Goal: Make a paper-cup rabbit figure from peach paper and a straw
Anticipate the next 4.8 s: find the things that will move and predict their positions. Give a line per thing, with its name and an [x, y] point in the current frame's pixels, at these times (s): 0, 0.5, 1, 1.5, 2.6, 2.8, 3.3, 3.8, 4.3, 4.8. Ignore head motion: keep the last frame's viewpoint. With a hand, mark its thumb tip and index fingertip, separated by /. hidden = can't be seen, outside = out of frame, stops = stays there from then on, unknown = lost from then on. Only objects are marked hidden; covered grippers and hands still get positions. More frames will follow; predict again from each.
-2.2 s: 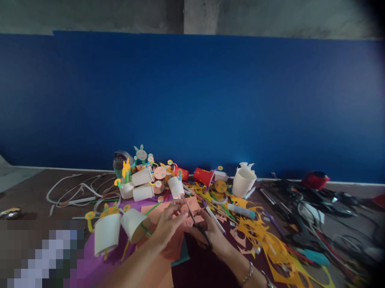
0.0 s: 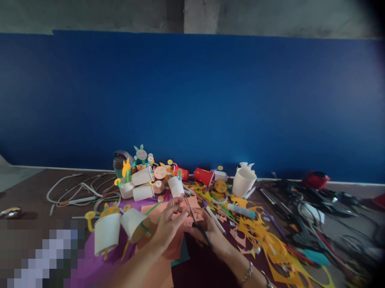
black-handled scissors: [196, 223] [197, 223] [197, 223] [197, 223] [197, 223] [197, 223] [197, 224] [215, 220] [223, 210] [234, 228]
left hand: [188, 210]/[187, 216] [187, 209]/[187, 214] [186, 208]/[187, 213] [184, 208]/[185, 213] [184, 207]/[185, 213] [184, 206]/[185, 213] [182, 206]/[184, 212] [181, 218]/[180, 218] [196, 241]/[198, 227] [199, 243]/[200, 241]
right hand: [189, 229]/[191, 213] [190, 227]/[192, 212] [190, 225]/[192, 213] [191, 224]/[192, 213] [190, 225]/[191, 213] [190, 226]/[191, 214] [190, 230]/[192, 215] [204, 217]/[205, 207] [219, 221]/[218, 203] [237, 243]/[235, 239]

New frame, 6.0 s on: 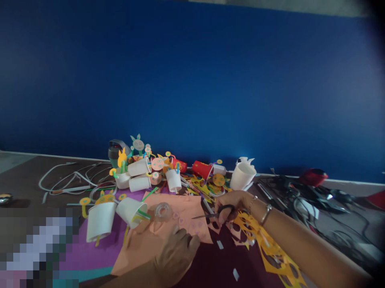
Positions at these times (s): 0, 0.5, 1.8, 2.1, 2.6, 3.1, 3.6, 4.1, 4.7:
black-handled scissors: [215, 214] [209, 212] [216, 209] [220, 236] [196, 261] [195, 261] [194, 263] [194, 251] [191, 248]
left hand: [191, 242]/[194, 247] [190, 242]/[194, 245] [182, 233]/[182, 224] [178, 229]/[181, 230] [179, 229]/[183, 229] stops
right hand: [222, 224]/[222, 226] [215, 222]/[216, 226] [221, 217]/[223, 218] [215, 241]/[218, 256] [187, 252]/[186, 270] [189, 247]/[182, 268] [194, 250]/[179, 268] [185, 238]/[182, 252] [182, 234]/[182, 247]

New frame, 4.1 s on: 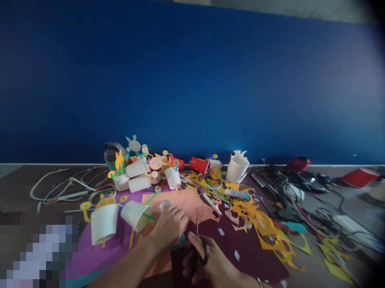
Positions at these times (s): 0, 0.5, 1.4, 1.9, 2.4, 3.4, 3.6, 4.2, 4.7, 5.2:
black-handled scissors: [198, 240] [194, 238] [196, 238] [220, 230] [201, 205] [215, 190] [205, 198] [198, 205] stops
small peach paper cutout: hidden hidden [203, 218] [203, 218] [197, 218] [184, 194] [182, 189] [187, 191] stops
right hand: [189, 230]/[186, 243] [186, 226]/[186, 239] [186, 224]/[187, 240] [211, 240]/[212, 242] [206, 214]/[201, 206] [204, 193]/[206, 188] [197, 194]/[196, 198] [192, 210]/[190, 210] [191, 211]/[193, 211] [189, 213]/[190, 209]

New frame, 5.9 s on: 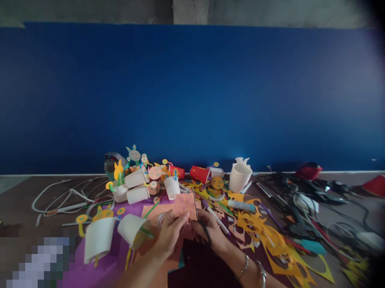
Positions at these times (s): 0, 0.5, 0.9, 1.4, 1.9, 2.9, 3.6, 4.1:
left hand: [189, 212]/[191, 218] [189, 213]/[191, 218] [188, 213]/[190, 219] [188, 212]/[186, 219] [186, 210]/[181, 220] [185, 207]/[185, 219] [184, 208]/[182, 220] [182, 208]/[180, 219]

